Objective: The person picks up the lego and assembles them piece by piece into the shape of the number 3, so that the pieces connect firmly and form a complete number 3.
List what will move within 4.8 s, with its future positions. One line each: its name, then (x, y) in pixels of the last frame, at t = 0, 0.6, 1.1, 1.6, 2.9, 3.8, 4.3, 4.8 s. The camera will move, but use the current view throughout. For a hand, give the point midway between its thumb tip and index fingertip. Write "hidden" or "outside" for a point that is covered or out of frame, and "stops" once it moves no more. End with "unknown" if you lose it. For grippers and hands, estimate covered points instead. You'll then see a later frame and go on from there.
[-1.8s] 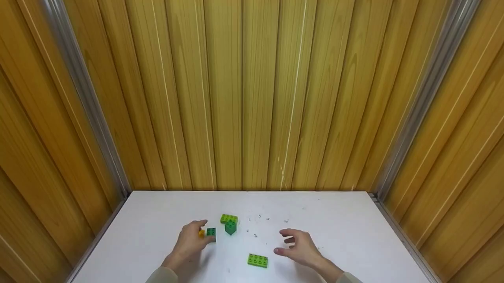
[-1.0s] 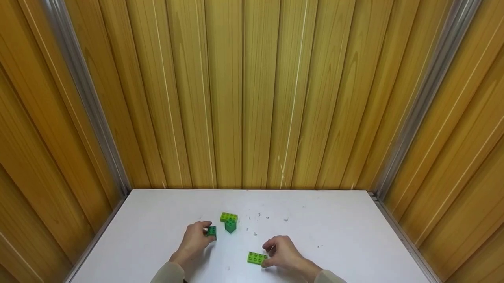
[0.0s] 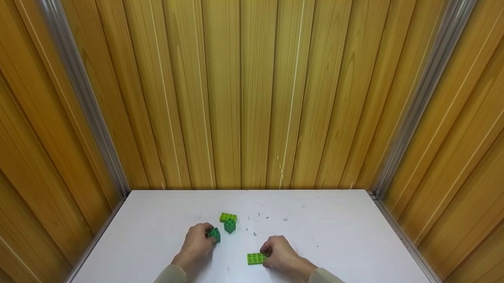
dark green square lego brick: (214, 235) (222, 235) (230, 236) (236, 237) (253, 243) (261, 250) stops
left hand: (218, 239) (226, 236) (234, 238) (239, 238) (258, 245) (266, 254) stops
right hand: (266, 261) (265, 260) (265, 260) (265, 259) (263, 251) (264, 254) stops

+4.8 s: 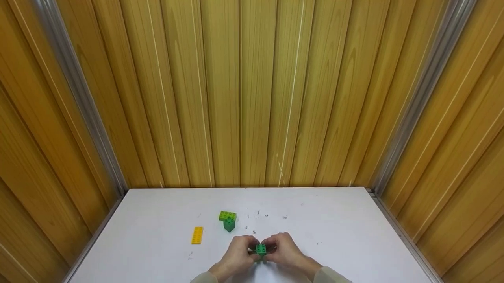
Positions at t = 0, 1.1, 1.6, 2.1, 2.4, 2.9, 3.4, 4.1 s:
left hand: (265, 255) (263, 252) (249, 233) (236, 225) (233, 225) (232, 226) (227, 224) (224, 227)

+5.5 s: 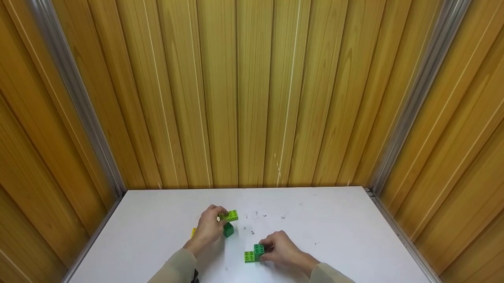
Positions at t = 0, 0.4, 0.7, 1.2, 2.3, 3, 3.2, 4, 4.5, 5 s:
lime green long lego brick: (228, 216) (235, 218) (240, 222) (247, 229) (255, 242) (254, 245) stops
left hand: (232, 221) (238, 223) (243, 227) (250, 235) (258, 248) stops

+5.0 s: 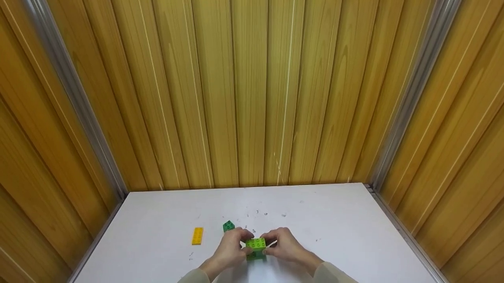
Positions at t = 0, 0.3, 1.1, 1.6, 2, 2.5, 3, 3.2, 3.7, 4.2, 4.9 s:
left hand: (258, 247) (259, 247) (256, 241) (249, 234) (242, 233) (235, 231) stops

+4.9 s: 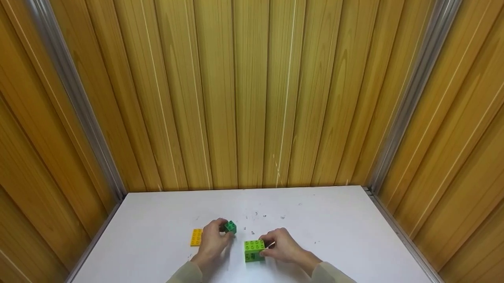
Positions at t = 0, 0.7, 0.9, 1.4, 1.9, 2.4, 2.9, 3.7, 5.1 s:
dark green square lego brick: (231, 227) (237, 225) (238, 226) (240, 227) (244, 228) (248, 229) (253, 230) (257, 234) (258, 237)
left hand: (235, 231) (242, 229) (243, 229) (245, 229) (249, 231) (253, 232) (258, 233) (261, 237) (264, 242)
right hand: (262, 252) (262, 252) (262, 252) (261, 252) (260, 251) (261, 243) (261, 234) (262, 237) (263, 241)

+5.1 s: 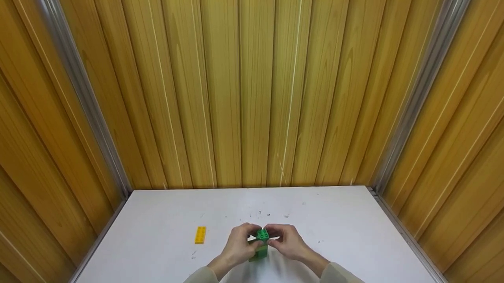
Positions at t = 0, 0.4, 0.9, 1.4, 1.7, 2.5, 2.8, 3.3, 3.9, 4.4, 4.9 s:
left hand: (268, 240) (266, 241) (265, 240) (267, 239) (267, 239) (253, 236) (246, 233) (233, 230) (216, 232) (208, 236) (206, 237)

